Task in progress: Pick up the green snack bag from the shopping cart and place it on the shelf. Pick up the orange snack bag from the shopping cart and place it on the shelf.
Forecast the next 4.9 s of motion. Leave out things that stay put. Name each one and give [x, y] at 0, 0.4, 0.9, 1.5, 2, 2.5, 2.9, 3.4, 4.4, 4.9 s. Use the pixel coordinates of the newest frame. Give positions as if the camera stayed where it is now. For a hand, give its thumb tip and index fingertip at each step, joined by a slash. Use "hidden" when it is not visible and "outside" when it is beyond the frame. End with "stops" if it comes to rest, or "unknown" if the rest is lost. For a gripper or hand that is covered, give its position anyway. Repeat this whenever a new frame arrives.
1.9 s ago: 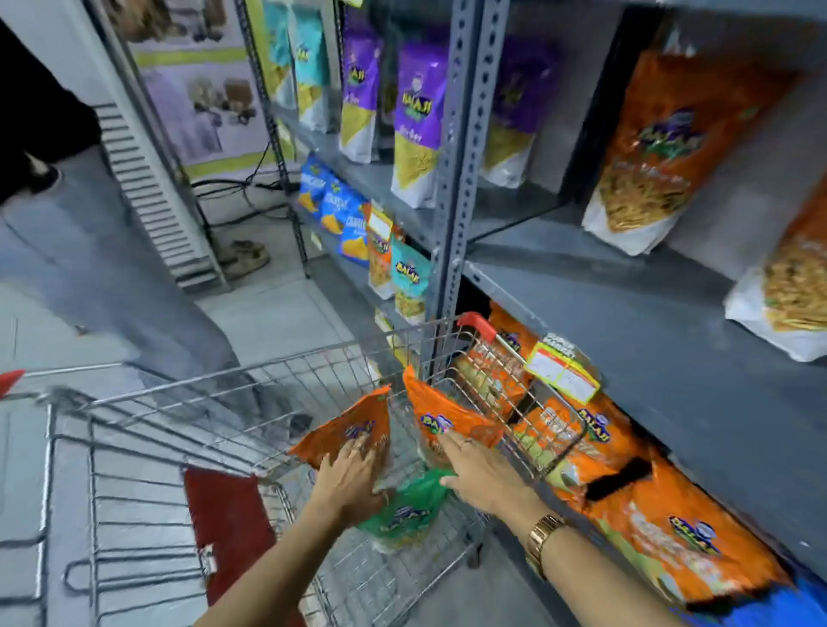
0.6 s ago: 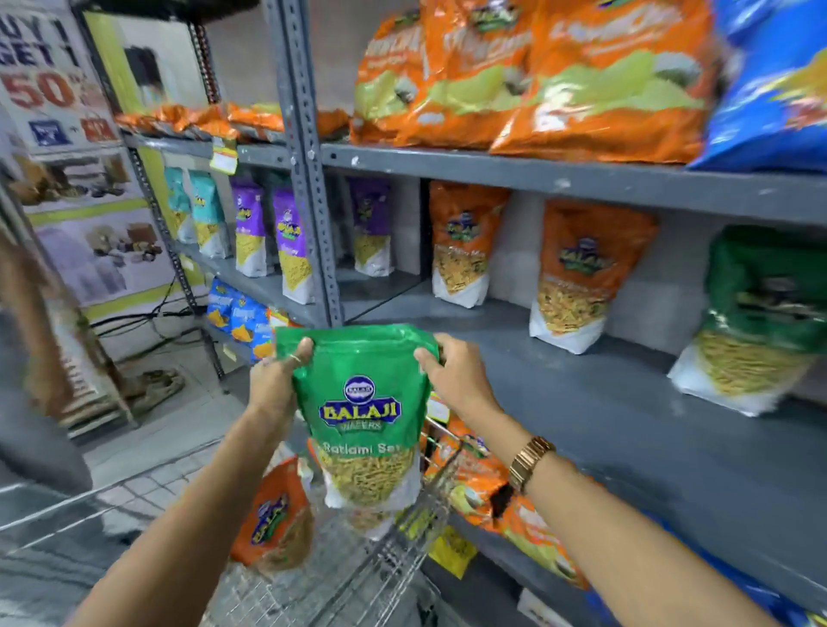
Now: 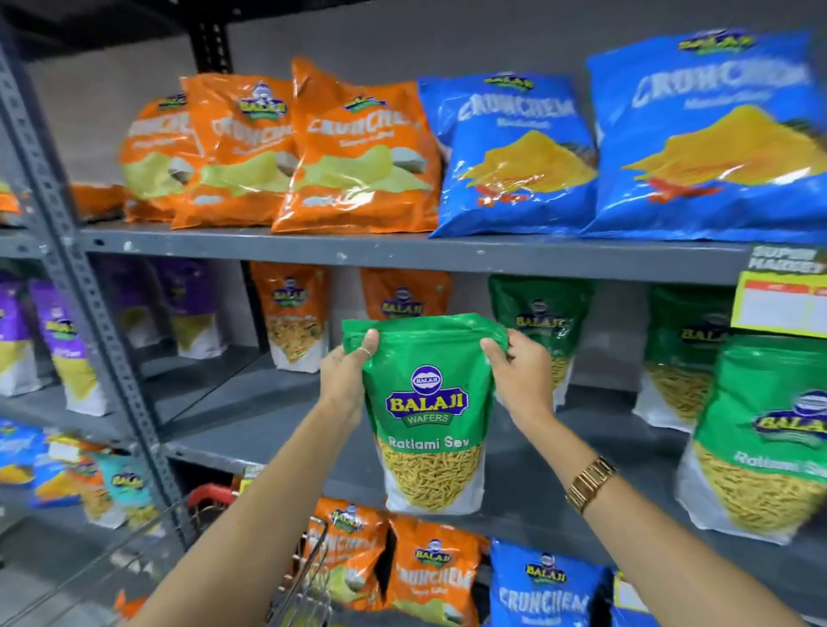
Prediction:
green Ratlami Sev snack bag: [428, 411] [503, 396] [517, 400] stops
orange Tikha Mitha Mix bag: outside outside outside outside outside outside outside [193, 565] [389, 389] [380, 378]
left hand: [382, 335]/[386, 337] [467, 320]/[465, 325] [461, 323]/[458, 323] [269, 438]/[275, 437] [127, 578]/[128, 572] outside/[129, 586] [104, 614]/[119, 607] [101, 477]/[83, 482] [341, 299]/[333, 299] [305, 329]/[295, 318]
right hand: [489, 339]/[488, 345] [565, 332]/[576, 354] [577, 350]/[602, 336] [419, 449]/[411, 422] [252, 531]/[245, 510] [227, 605]/[224, 575] [228, 579]/[225, 578] [230, 472]/[236, 493] [429, 323]/[431, 332] [407, 350]/[410, 310]

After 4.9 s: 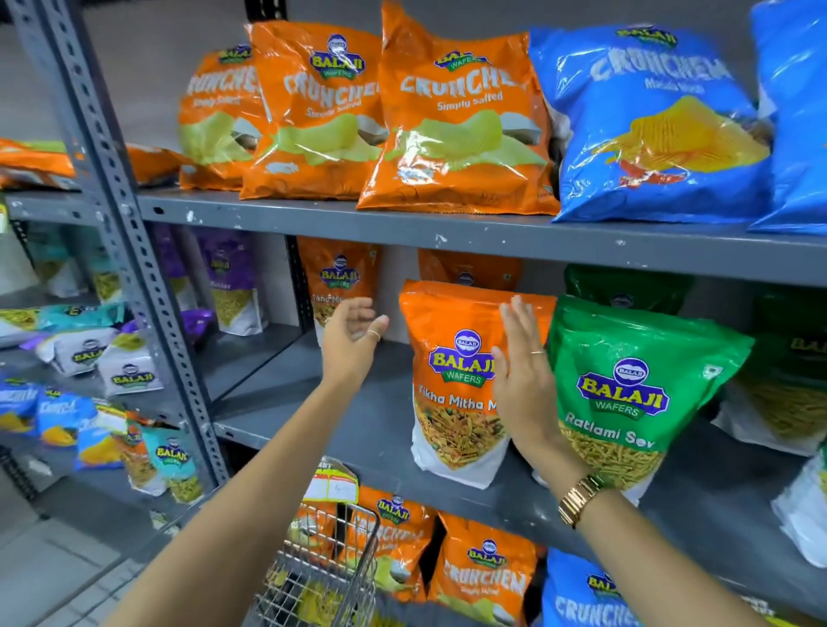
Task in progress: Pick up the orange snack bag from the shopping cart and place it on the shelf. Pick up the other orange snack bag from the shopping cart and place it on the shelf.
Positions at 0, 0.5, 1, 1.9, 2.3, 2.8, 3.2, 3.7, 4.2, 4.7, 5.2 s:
orange Tikha Mitha Mix bag: outside outside outside outside [139, 626] [250, 367] [308, 354] [318, 355] [299, 346] [275, 334] [274, 338]
left hand: [384, 316]/[372, 303] [195, 505]/[185, 483] outside outside [63, 548]/[75, 528] [192, 286]/[191, 280] [268, 284]/[269, 280] [290, 360]/[295, 368] [272, 362]/[278, 367] [252, 350]/[260, 355] [255, 377]/[257, 390]
right hand: [500, 346]/[510, 303] [318, 472]/[311, 425] outside/[135, 596] [192, 623]/outside [209, 483]/[202, 487] [306, 283]/[302, 278] [355, 290]/[356, 281] [328, 372]/[354, 361] [305, 368]/[330, 366] [282, 354]/[311, 353] [331, 375]/[344, 359]

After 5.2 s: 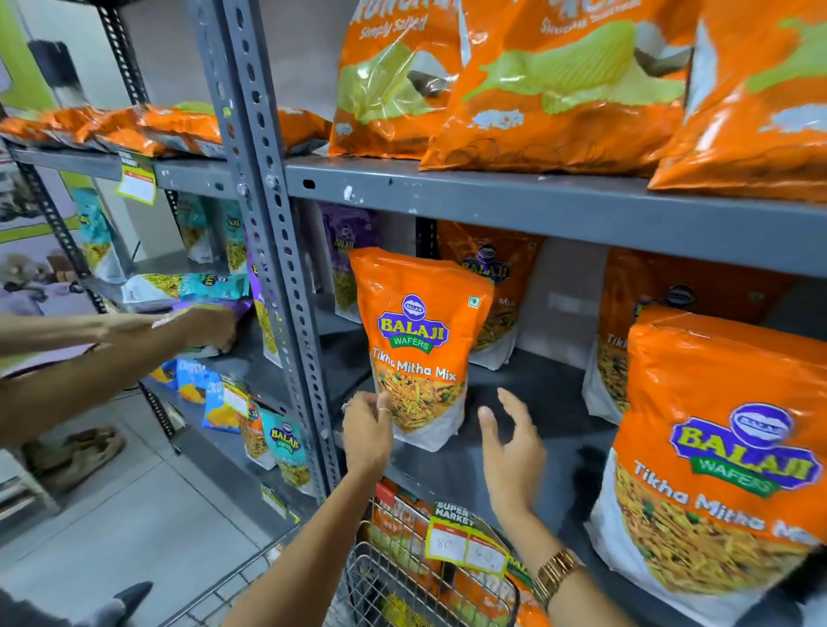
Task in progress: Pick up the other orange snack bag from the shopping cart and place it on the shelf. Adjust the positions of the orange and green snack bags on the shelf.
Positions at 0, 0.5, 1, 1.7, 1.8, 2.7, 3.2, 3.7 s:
orange Tikha Mitha Mix bag: [721, 465] [721, 465] [705, 462] [629, 420] [633, 420] [640, 428] stops
left hand: [385, 393]/[385, 407] [536, 424]/[534, 437] [658, 498]/[619, 452] [572, 487]/[543, 447] [571, 488]/[544, 449] [812, 540]/[793, 531] outside outside
right hand: [484, 410]/[500, 390] [718, 494]/[712, 477] [724, 540]/[776, 526] [644, 488]/[683, 475] [645, 489]/[684, 476] outside outside outside

